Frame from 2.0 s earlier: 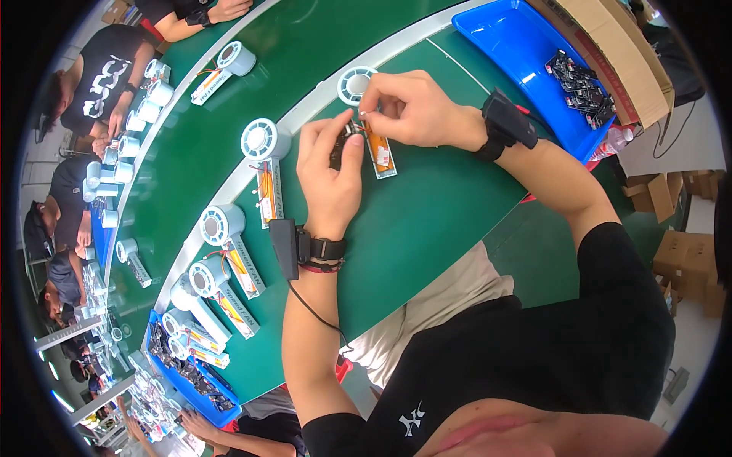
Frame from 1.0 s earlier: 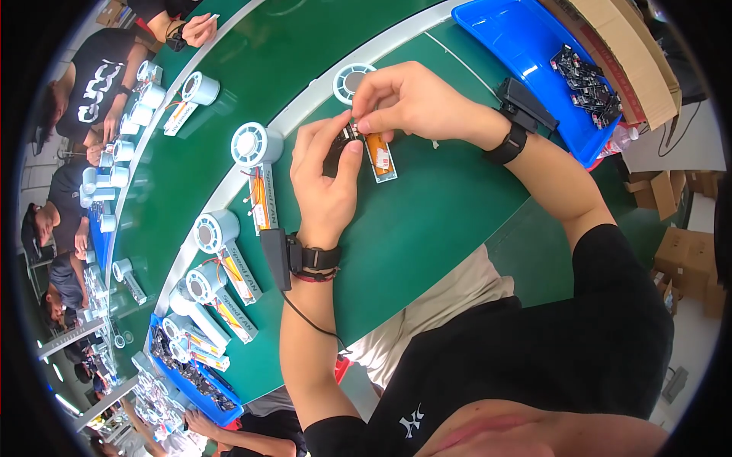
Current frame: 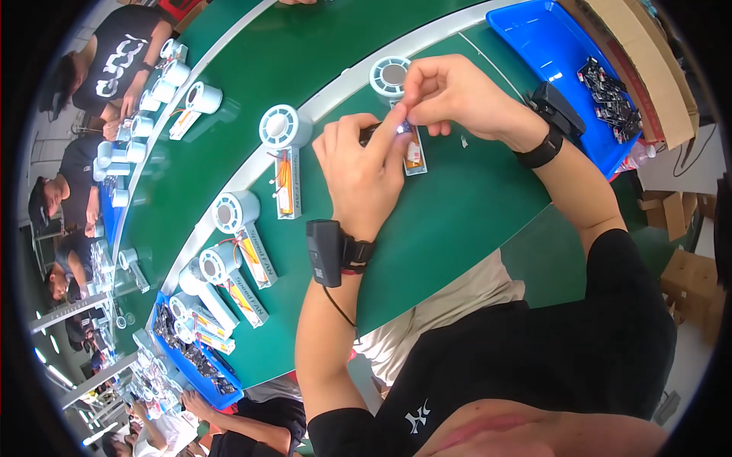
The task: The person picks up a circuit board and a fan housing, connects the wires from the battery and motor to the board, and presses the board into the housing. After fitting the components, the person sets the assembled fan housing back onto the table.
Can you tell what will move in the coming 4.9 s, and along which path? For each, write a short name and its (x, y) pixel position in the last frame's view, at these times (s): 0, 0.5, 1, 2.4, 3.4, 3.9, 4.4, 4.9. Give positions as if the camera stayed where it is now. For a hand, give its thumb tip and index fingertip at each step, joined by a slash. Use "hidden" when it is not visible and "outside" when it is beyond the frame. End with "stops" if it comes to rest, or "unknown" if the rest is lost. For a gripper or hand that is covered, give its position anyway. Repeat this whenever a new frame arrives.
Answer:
black circuit board: (383, 133) (379, 122) (385, 117) hidden (389, 151) (374, 136) (380, 136) (385, 136)
light blue fan housing with battery: hidden outside outside (270, 29) (447, 47) stops
left hand: (403, 138)/(405, 107) (397, 128)/(386, 95) (407, 115)/(399, 99) (446, 138)/(434, 108) (415, 137)/(399, 116) (386, 128)/(382, 111) (399, 131)/(391, 114) (403, 130)/(396, 117)
right hand: (410, 116)/(412, 106) (410, 107)/(407, 94) (412, 118)/(411, 111) (238, 42)/(267, 31) (490, 80)/(473, 42) (407, 130)/(404, 120) (411, 120)/(405, 110) (423, 128)/(414, 112)

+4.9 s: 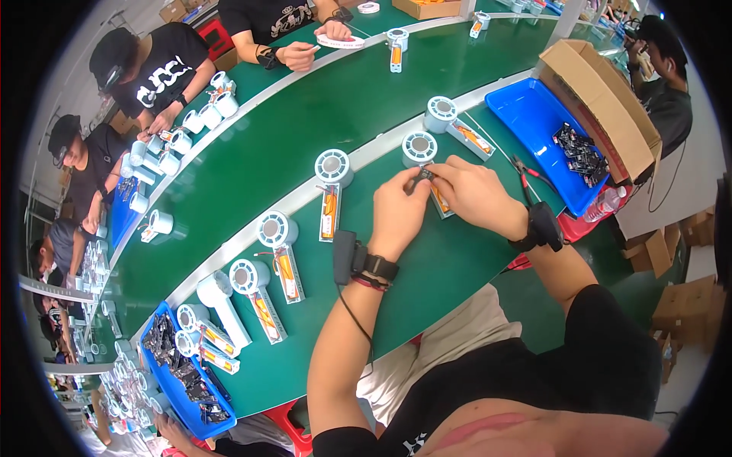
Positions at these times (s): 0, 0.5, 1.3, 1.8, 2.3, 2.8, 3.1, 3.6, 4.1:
light blue fan housing with battery: (429, 174) (429, 171) (430, 166) (424, 172) (361, 121) (327, 103) (293, 123) stops
black circuit board: (417, 179) (428, 195) (443, 188) (427, 195) (351, 150) (324, 121) (294, 132) stops
light blue fan housing with battery: (396, 48) (396, 48) (396, 48) (396, 48) (396, 48) (396, 48) (396, 48) (283, 100) (372, 136)
left hand: (423, 183)/(417, 174) (415, 180)/(419, 172) (434, 178)/(427, 173) (432, 177)/(417, 187) (417, 171)/(409, 179) (421, 174)/(415, 181) (421, 173)/(415, 182) (420, 175)/(414, 184) (394, 166)/(390, 163)
right hand: (439, 180)/(433, 170) (439, 180)/(432, 166) (439, 169)/(439, 167) (440, 189)/(457, 185) (394, 125)/(416, 126) (361, 85)/(375, 80) (310, 90)/(316, 83) (295, 100)/(299, 101) (390, 157)/(381, 154)

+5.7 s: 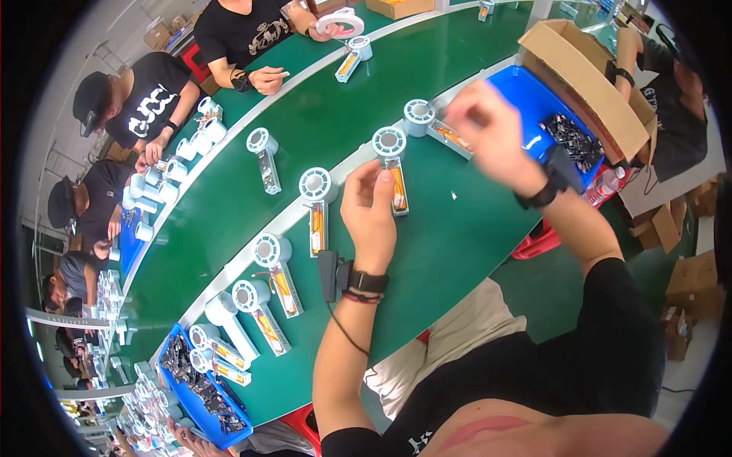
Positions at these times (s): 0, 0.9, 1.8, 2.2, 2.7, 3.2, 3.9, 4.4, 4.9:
black circuit board: hidden (369, 179) (365, 187) (369, 183) (374, 183) (367, 188) (372, 188) (385, 182) (394, 175)
left hand: (389, 172)/(371, 157) (369, 179)/(366, 164) (374, 183)/(370, 170) (376, 181)/(376, 173) (377, 184)/(375, 172) (375, 185)/(366, 166) (382, 185)/(374, 164) (391, 179)/(383, 162) (392, 182)/(386, 163)
right hand: (449, 119)/(450, 113) (381, 175)/(376, 169) (389, 177)/(366, 169) (393, 175)/(375, 169) (392, 170)/(384, 162) (391, 165)/(386, 157) (390, 168)/(382, 161) (394, 165)/(383, 159) (400, 160)/(390, 153)

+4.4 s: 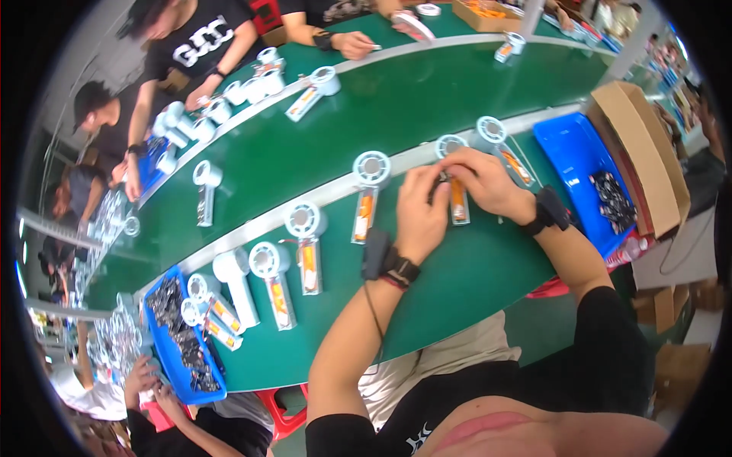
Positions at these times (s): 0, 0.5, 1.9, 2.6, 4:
black circuit board: (437, 186) (448, 182) hidden (452, 191) (406, 191)
light blue fan housing with battery: (312, 93) (312, 93) (290, 114) (400, 146) (373, 186)
left hand: (444, 185)/(441, 166) (444, 189)/(443, 168) (456, 204)/(452, 196) (457, 199)/(456, 183) (409, 194)/(404, 190)
right hand: (450, 172)/(442, 163) (457, 170)/(449, 159) (266, 120)/(283, 120) (386, 172)/(395, 164) (453, 190)/(451, 185)

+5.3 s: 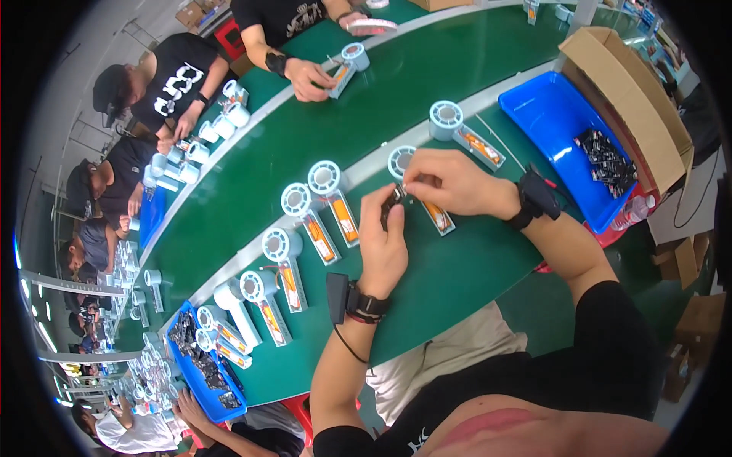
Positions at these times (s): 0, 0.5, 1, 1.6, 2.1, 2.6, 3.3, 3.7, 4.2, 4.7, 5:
black circuit board: (391, 202) (388, 198) (395, 193) (391, 192) (405, 190) (402, 190) (385, 188) (386, 187) (378, 194) (401, 199) (400, 202)
left hand: (397, 204)/(390, 184) (396, 202)/(392, 183) (400, 195)/(397, 173) (399, 195)/(393, 176) (406, 198)/(402, 180) (406, 195)/(399, 177) (388, 190)/(391, 179) (384, 190)/(388, 179) (382, 194)/(381, 180) (402, 205)/(403, 188) (404, 206)/(404, 189)
right hand: (412, 184)/(411, 179) (414, 178)/(414, 173) (414, 179)/(412, 172) (413, 179)/(411, 173) (414, 184)/(415, 183) (411, 179)/(413, 180) (417, 197)/(415, 190) (417, 204)/(411, 195) (420, 193)/(418, 188) stops

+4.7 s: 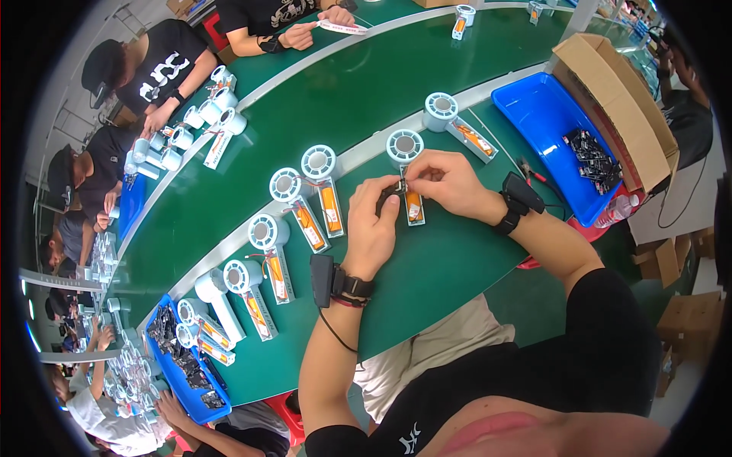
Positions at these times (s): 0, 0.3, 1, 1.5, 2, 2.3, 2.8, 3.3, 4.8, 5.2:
black circuit board: (393, 191) (392, 194) (402, 199) (408, 199) (407, 192) (406, 199) (402, 195) (397, 190) (391, 185) (398, 182)
left hand: (395, 198)/(396, 181) (397, 199)/(397, 182) (403, 207)/(404, 189) (407, 207)/(409, 190) (401, 201)/(404, 187) (401, 203)/(405, 189) (396, 201)/(407, 186) (392, 200)/(402, 181) (395, 189)/(390, 173) (400, 186)/(401, 174)

